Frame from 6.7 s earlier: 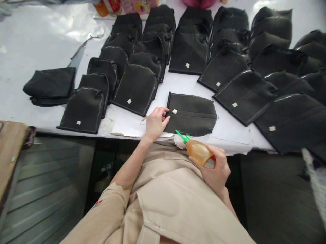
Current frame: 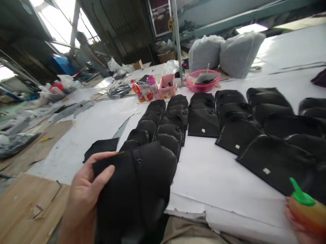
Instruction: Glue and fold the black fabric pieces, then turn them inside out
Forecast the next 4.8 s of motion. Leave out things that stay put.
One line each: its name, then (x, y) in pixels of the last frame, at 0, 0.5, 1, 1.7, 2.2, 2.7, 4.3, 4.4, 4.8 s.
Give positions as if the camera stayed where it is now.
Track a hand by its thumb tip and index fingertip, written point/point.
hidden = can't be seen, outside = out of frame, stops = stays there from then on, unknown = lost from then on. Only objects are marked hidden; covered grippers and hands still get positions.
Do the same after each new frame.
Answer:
glue bottle with green nozzle: hidden (300, 211) (302, 211) (300, 210) (299, 210) (303, 212) (282, 189) (276, 186) (263, 174)
black fabric piece: (133, 193) (216, 195) (210, 183) (218, 192) (213, 176) (209, 174) (214, 181) stops
left hand: (115, 165)/(111, 156) (234, 171)/(224, 161) (215, 221)/(218, 193) (210, 168)/(208, 169) (211, 152)/(210, 150) (209, 164)/(209, 163) (225, 184)/(222, 165) stops

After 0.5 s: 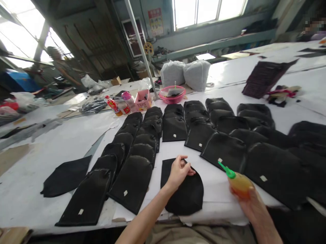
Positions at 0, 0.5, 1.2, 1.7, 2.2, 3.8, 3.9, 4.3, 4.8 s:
glue bottle with green nozzle: (240, 185) (238, 184) (238, 183) (237, 183) (239, 185) (225, 171) (222, 169) (213, 162) (212, 161)
black fabric piece: (182, 188) (181, 181) (185, 186) (182, 174) (182, 173) (185, 178) stops
left hand: (193, 163)/(188, 158) (187, 215)/(188, 187) (177, 166)/(176, 168) (179, 153)/(179, 151) (181, 164)/(181, 163) (194, 179)/(190, 163) stops
right hand: (249, 185)/(241, 177) (248, 187)/(240, 178) (248, 188)/(239, 178) (248, 187)/(240, 179) (248, 186)/(238, 177) (221, 176)/(230, 164) (217, 174)/(226, 161) (209, 166)/(216, 154) (208, 164)/(213, 153)

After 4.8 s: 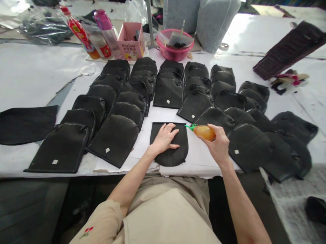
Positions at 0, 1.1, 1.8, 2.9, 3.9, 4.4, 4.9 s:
glue bottle with green nozzle: (204, 133) (208, 152) (210, 163) (210, 180) (222, 178) (213, 175) (214, 176)
left hand: (178, 145)/(179, 131) (177, 145)/(178, 131) (179, 152)/(183, 144) (181, 161)/(182, 157) (184, 155)/(184, 152) (187, 151)/(185, 150) (187, 150)/(185, 149)
right hand: (199, 135)/(207, 125) (203, 155)/(212, 145) (205, 166)/(215, 156) (206, 185)/(216, 174) (218, 180)/(228, 172) (207, 180)/(221, 172) (206, 181)/(222, 173)

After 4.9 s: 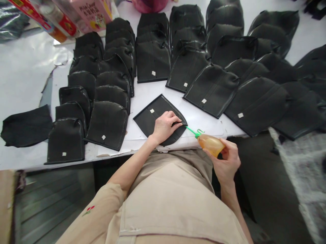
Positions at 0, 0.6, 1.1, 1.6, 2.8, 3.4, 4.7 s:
glue bottle with green nozzle: (211, 144) (210, 144) (204, 150) (201, 152) (192, 156) (199, 154) (225, 151)
black fabric piece: (160, 120) (160, 119) (161, 119) (160, 119) (162, 115) (162, 115) (166, 114)
left hand: (182, 124)/(180, 123) (182, 122)/(180, 121) (182, 122)/(180, 120) (174, 136)/(175, 125) (170, 132)/(172, 125) (168, 130)/(172, 125) (180, 131)/(177, 125)
right hand: (203, 150)/(220, 140) (202, 149)/(219, 139) (200, 156)/(213, 144) (197, 158)/(209, 146) (188, 162)/(199, 149) (193, 159)/(205, 146) (218, 154)/(235, 146)

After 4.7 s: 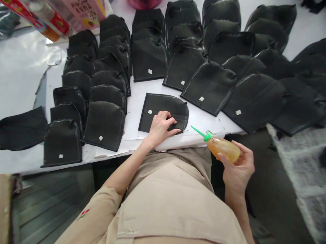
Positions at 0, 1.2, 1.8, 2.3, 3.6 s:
glue bottle with green nozzle: (223, 149) (206, 152) (206, 152) (195, 155) (172, 149)
left hand: (178, 130)/(175, 124) (179, 126)/(178, 121) (179, 126)/(178, 121) (179, 126)/(178, 121) (144, 121)/(144, 116)
right hand: (216, 152)/(233, 143) (200, 155)/(214, 148) (201, 155)/(214, 148) (189, 159)/(203, 149) (171, 154)/(176, 142)

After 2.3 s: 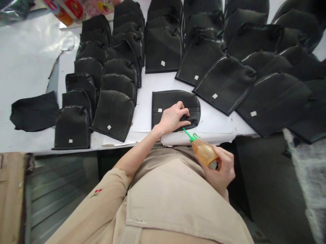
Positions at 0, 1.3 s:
glue bottle with green nozzle: (204, 153) (181, 144)
left hand: (189, 123)/(187, 117) (153, 114)/(153, 109)
right hand: (196, 156)/(214, 148) (179, 149)/(186, 138)

